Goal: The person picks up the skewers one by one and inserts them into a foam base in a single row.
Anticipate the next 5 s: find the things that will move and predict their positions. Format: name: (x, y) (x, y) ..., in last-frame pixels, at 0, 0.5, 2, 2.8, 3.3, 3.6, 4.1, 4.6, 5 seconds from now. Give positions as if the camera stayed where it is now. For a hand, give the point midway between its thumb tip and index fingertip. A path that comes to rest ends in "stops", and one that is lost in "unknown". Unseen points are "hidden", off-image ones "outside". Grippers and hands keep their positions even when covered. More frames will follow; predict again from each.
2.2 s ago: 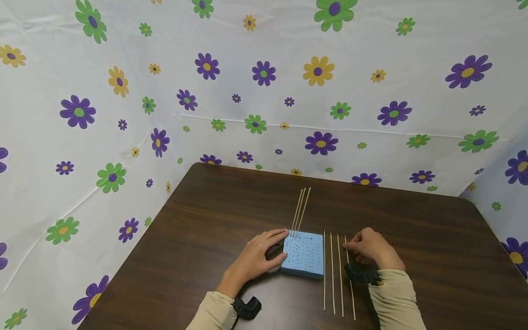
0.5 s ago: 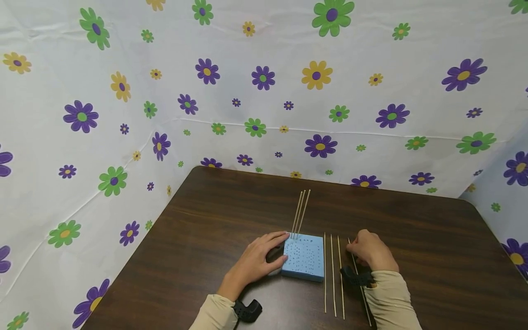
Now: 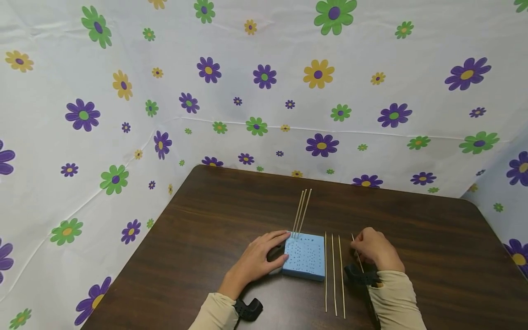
thin wooden skewer: (363, 274) (356, 263) (316, 206) (309, 210) stops
right hand: (357, 249) (350, 234) (312, 223) (305, 231) stops

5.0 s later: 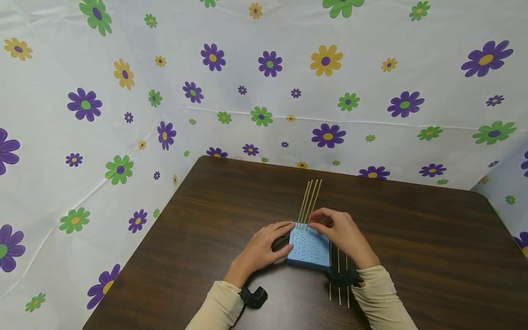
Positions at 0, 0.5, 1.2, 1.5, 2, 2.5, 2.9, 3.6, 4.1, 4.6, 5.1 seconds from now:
thin wooden skewer: (346, 265) (346, 265) (346, 265) (346, 265) (346, 265) (346, 265) (346, 265) (346, 268) (355, 269) (359, 267) (362, 265)
right hand: (312, 224) (325, 225) (341, 231) (346, 233) (349, 242) (348, 242) (348, 243) (346, 243) (352, 243) stops

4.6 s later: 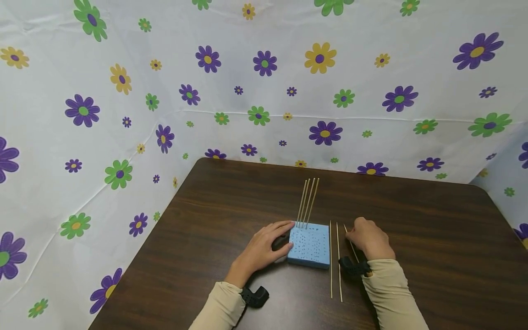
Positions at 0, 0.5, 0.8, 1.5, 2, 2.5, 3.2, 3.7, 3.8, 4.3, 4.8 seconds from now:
thin wooden skewer: (359, 262) (362, 260) (359, 249) (325, 232) (332, 193) (326, 192) (318, 198) stops
right hand: (356, 240) (354, 241) (348, 227) (332, 212) (324, 213) (317, 216) (313, 219) (313, 221) (313, 221) (320, 214) (336, 221)

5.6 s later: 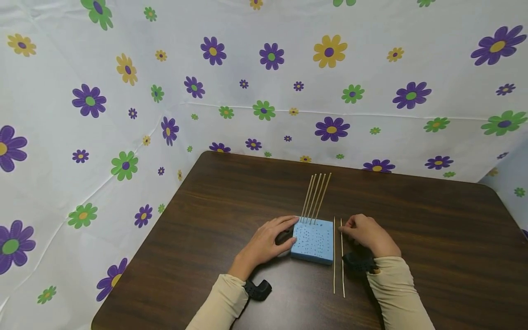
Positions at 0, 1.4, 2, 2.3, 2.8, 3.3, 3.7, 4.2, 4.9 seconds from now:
thin wooden skewer: (342, 258) (344, 259) (357, 260) (359, 259) (357, 242) (339, 221) (330, 217) (352, 188) (334, 195)
right hand: (346, 232) (348, 235) (353, 240) (353, 239) (349, 219) (343, 200) (339, 204) (338, 203) (323, 215)

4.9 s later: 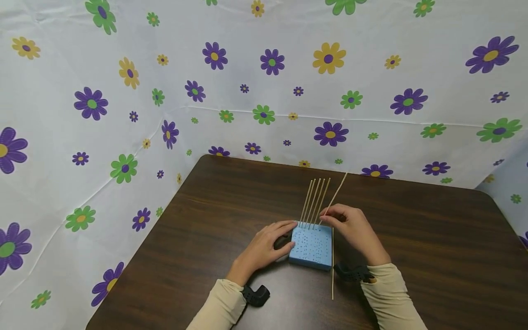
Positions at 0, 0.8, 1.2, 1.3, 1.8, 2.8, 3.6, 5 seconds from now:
thin wooden skewer: (333, 199) (325, 204) stops
thin wooden skewer: (332, 260) (332, 260) (332, 260) (332, 260) (332, 260) (332, 260) (332, 260) (352, 255)
right hand: (323, 219) (319, 224) (319, 225) (319, 225) (319, 227) (339, 239) (339, 241) (345, 242)

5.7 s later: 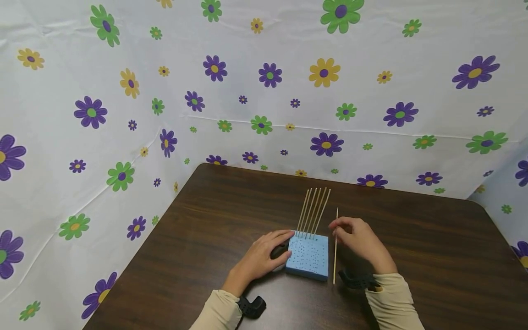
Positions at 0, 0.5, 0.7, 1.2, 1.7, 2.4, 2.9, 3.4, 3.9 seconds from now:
thin wooden skewer: (336, 246) (323, 225) (327, 205) (335, 207) (331, 207) (329, 210) (329, 210) (330, 208) (328, 212)
right hand: (335, 232) (332, 222) (330, 220) (328, 223) (325, 223) (323, 227) stops

